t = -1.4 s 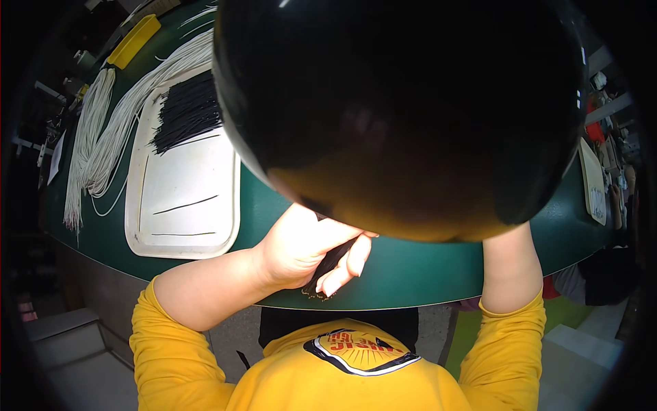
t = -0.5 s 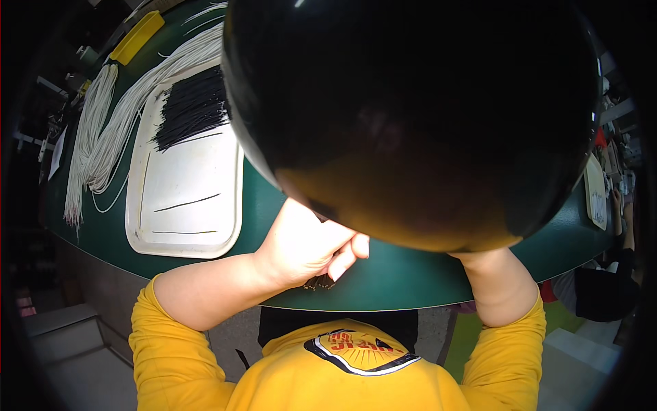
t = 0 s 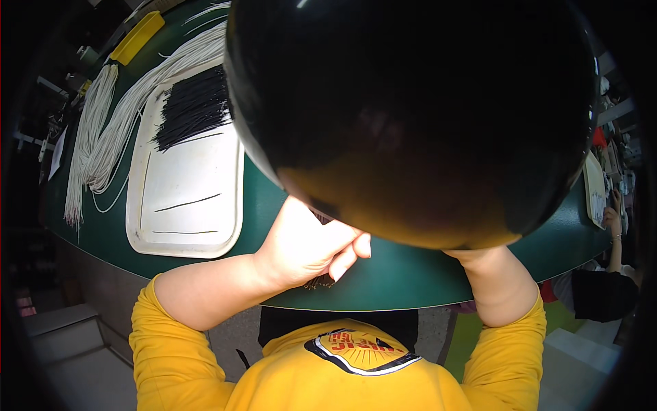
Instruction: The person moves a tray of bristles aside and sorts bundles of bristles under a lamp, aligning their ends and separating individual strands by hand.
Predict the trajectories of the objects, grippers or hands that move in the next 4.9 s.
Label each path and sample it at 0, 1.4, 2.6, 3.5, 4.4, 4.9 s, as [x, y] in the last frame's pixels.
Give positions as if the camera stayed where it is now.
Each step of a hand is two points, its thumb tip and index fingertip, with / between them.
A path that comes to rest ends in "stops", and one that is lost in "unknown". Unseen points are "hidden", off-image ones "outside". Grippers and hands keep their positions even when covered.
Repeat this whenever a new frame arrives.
bundle of black bristles: [321, 279] [330, 263] [330, 266] [332, 264] [329, 268] [328, 262]
left hand: [367, 216]/[373, 217] [365, 212]/[374, 221] [365, 209]/[376, 224] [371, 218]/[380, 233] [371, 221]/[367, 239] [367, 216]/[367, 237]
right hand: [410, 189]/[426, 181] [433, 153]/[414, 187] [411, 172]/[390, 192] [411, 190]/[400, 206] [410, 187]/[412, 186] [406, 191]/[421, 179]

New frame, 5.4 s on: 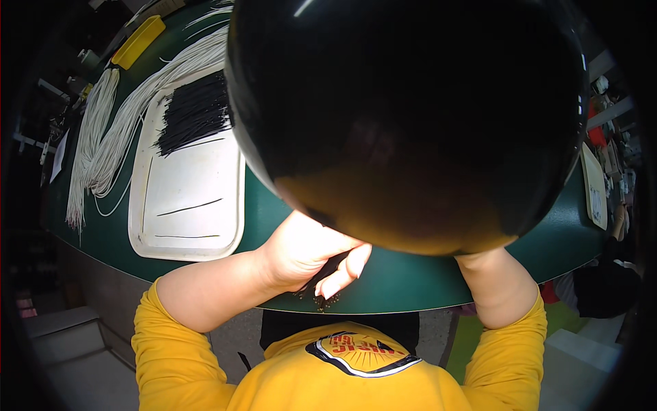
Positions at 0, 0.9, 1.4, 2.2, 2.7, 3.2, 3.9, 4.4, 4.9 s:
bundle of black bristles: [328, 269] [322, 276] [322, 269] [322, 274] [326, 272] [333, 267] [357, 242] [331, 266] [330, 270]
small bundle of black bristles: hidden hidden hidden hidden [396, 254] [437, 255] hidden hidden hidden
left hand: [368, 224]/[362, 252] [368, 227]/[374, 235] [358, 220]/[372, 226] [366, 229]/[368, 238] [358, 227]/[368, 243] [352, 204]/[376, 223] [402, 254]/[402, 274] [367, 225]/[368, 241] [366, 224]/[376, 234]
right hand: [411, 192]/[423, 188] [413, 184]/[406, 174] [399, 192]/[405, 183] [386, 191]/[387, 211] [418, 160]/[407, 187] [401, 176]/[386, 194] [407, 187]/[399, 193] [386, 207]/[378, 203] [408, 172]/[406, 198]

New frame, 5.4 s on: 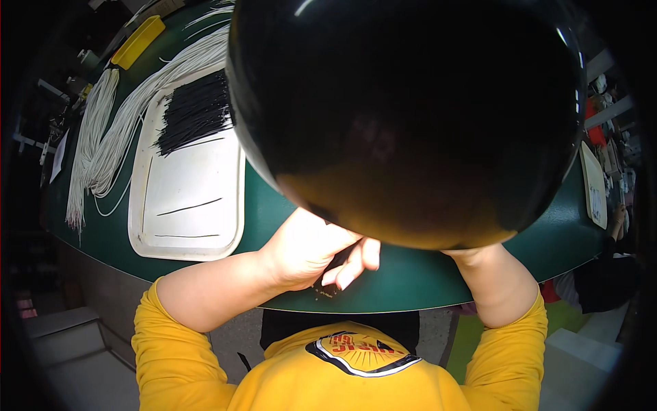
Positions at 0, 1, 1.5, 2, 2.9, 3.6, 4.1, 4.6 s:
bundle of black bristles: [336, 262] [331, 268] [336, 271] [325, 259] [333, 270] [326, 274] [326, 275] [331, 268]
left hand: [368, 219]/[378, 235] [366, 215]/[373, 236] [379, 227]/[389, 257] [353, 212]/[362, 232] [360, 217]/[377, 243] [362, 203]/[378, 222] [363, 212]/[376, 233] [365, 218]/[367, 254]
right hand: [390, 199]/[389, 197] [410, 198]/[393, 201] [406, 162]/[392, 161] [386, 206]/[380, 214] [400, 199]/[392, 208] [388, 185]/[383, 197] [400, 195]/[389, 189] [421, 165]/[415, 199]

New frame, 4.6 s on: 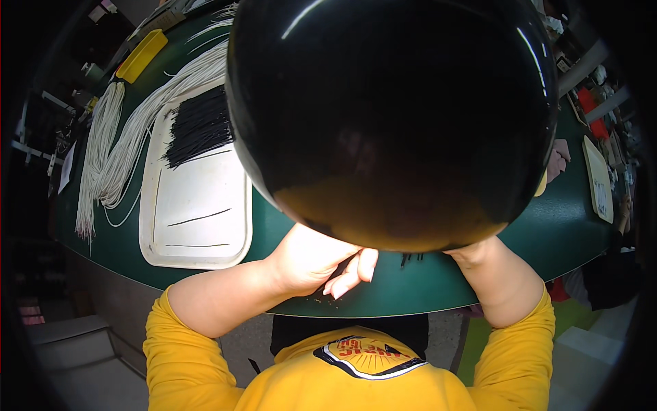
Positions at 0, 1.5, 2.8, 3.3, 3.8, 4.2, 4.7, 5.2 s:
bundle of black bristles: [336, 273] [327, 242] [333, 281] [334, 271] [329, 278] [332, 270] [333, 274] [341, 279]
small bundle of black bristles: [412, 257] [394, 255] hidden [408, 252] [409, 248] [406, 252] [410, 253] [403, 264]
left hand: [367, 225]/[370, 259] [358, 241]/[377, 260] [381, 229]/[374, 255] [369, 223]/[368, 254] [372, 224]/[369, 252] [368, 218]/[366, 254] [368, 220]/[367, 260] [371, 229]/[387, 254]
right hand: [420, 170]/[415, 204] [439, 140]/[427, 180] [390, 205]/[386, 206] [400, 172]/[392, 190] [394, 181]/[394, 205] [413, 171]/[407, 201] [395, 198]/[389, 214] [436, 166]/[419, 176]

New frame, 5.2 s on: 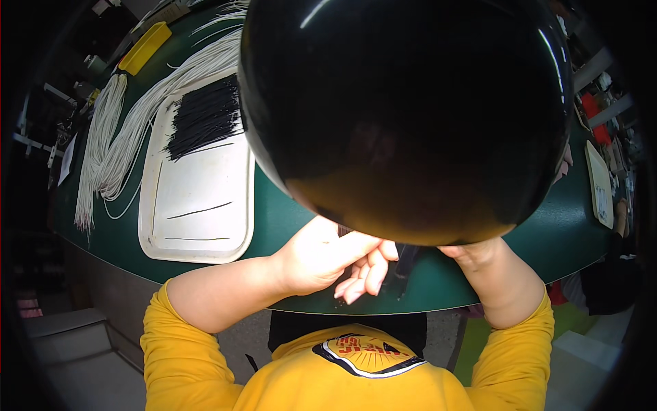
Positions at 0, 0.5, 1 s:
left hand: [376, 225]/[390, 251] [376, 219]/[370, 252] [376, 221]/[369, 253]
right hand: [442, 164]/[425, 173] [418, 179]/[400, 210] [411, 177]/[410, 198]

